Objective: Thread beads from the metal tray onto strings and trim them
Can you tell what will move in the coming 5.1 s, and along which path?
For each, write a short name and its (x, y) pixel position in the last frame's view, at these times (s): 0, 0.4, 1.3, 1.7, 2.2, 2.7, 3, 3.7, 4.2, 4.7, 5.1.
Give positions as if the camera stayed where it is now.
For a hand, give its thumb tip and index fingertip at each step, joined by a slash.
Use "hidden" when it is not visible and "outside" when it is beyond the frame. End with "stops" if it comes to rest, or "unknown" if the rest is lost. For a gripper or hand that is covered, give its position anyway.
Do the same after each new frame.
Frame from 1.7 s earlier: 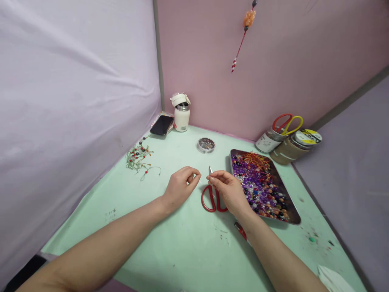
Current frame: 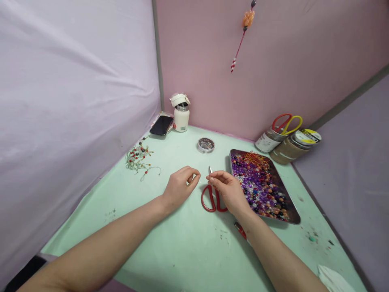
left hand: (198, 176)/(199, 178) (199, 177)/(200, 179) (200, 178)/(201, 180) (200, 179)/(201, 181) (200, 179)/(202, 180) (201, 179)/(203, 179) (200, 177)/(202, 179) (200, 178)/(202, 180) (201, 180)/(203, 181) (203, 171)/(207, 180) (200, 167)/(208, 183)
right hand: (210, 178)/(211, 177) (210, 178)/(211, 176) (210, 178)/(211, 176) (210, 178)/(211, 176) (209, 178)/(210, 176) (207, 181)/(207, 179) (207, 180)/(207, 179) (208, 180)/(208, 179) (206, 181)/(206, 180) (213, 180)/(211, 182) (217, 179)/(216, 183)

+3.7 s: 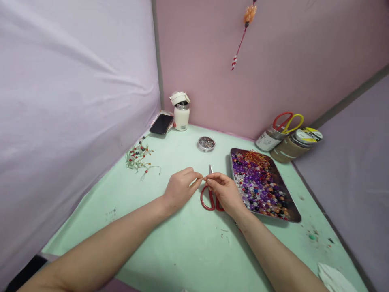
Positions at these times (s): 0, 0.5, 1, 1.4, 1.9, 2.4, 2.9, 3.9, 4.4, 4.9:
small clear bead: hidden hidden hidden hidden hidden hidden (237, 176) (211, 175) (210, 175) (209, 177)
left hand: (201, 177)/(203, 179) (202, 179)/(203, 180) (204, 170)/(208, 179) (201, 166)/(209, 182) (198, 173)/(193, 177) (206, 183)/(203, 186) (207, 184)/(204, 186) (203, 173)/(200, 175) stops
right hand: (209, 180)/(209, 178) (206, 180)/(207, 179) (214, 179)/(212, 181) (217, 178)/(217, 182) (233, 169)/(231, 175) (253, 178)/(249, 181) (244, 182)/(239, 184) (213, 176)/(212, 174) stops

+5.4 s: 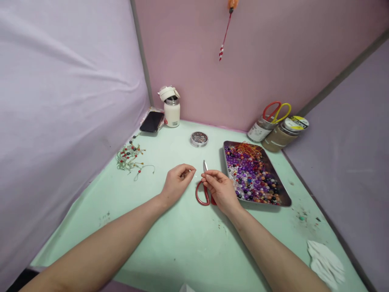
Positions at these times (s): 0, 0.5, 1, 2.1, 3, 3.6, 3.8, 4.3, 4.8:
thin clear beading string: (196, 170) (196, 171) (197, 172) (197, 173) (197, 172) (199, 175) (199, 175) (200, 176) (203, 177)
left hand: (194, 172)/(195, 173) (194, 172)/(195, 174) (194, 173)/(196, 175) (194, 174)/(196, 176) (194, 174)/(196, 175) (195, 177)/(198, 178) (195, 177)/(198, 177) (197, 177)/(198, 179) (200, 175)/(202, 177)

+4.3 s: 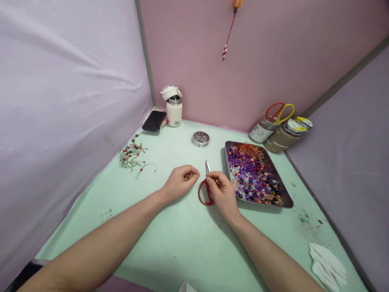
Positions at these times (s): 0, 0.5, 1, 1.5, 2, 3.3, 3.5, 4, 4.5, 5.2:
small pale bead: hidden hidden hidden hidden hidden (241, 166) (219, 177) (211, 180) stops
left hand: (198, 177)/(199, 178) (202, 174)/(203, 177) (195, 164)/(205, 175) (203, 176)/(204, 179) (204, 176)/(202, 180) (203, 173)/(200, 176) (200, 170)/(198, 172) (200, 174)/(199, 176) (201, 177)/(201, 179) (202, 178)/(202, 180)
right hand: (209, 178)/(207, 176) (209, 179)/(207, 177) (212, 180)/(206, 177) (212, 180)/(207, 177) (231, 169)/(227, 165) (242, 171)/(239, 171) (225, 178)/(224, 178) (215, 182)/(214, 179) stops

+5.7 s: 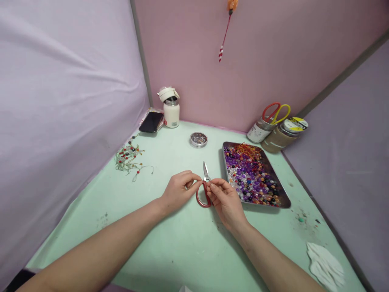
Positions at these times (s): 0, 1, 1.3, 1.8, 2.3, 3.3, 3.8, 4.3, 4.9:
left hand: (200, 182)/(202, 184) (203, 180)/(202, 183) (186, 163)/(185, 165) (185, 163)/(184, 165) (191, 170)/(191, 169) (203, 180)/(204, 181) (204, 184)/(206, 184) stops
right hand: (212, 184)/(213, 182) (217, 183)/(214, 178) (218, 202)/(217, 197) (209, 187)/(206, 188) (219, 184)/(214, 183) (221, 188)/(217, 186) (221, 184)/(219, 186) (217, 186)/(216, 189) (216, 186)/(215, 190)

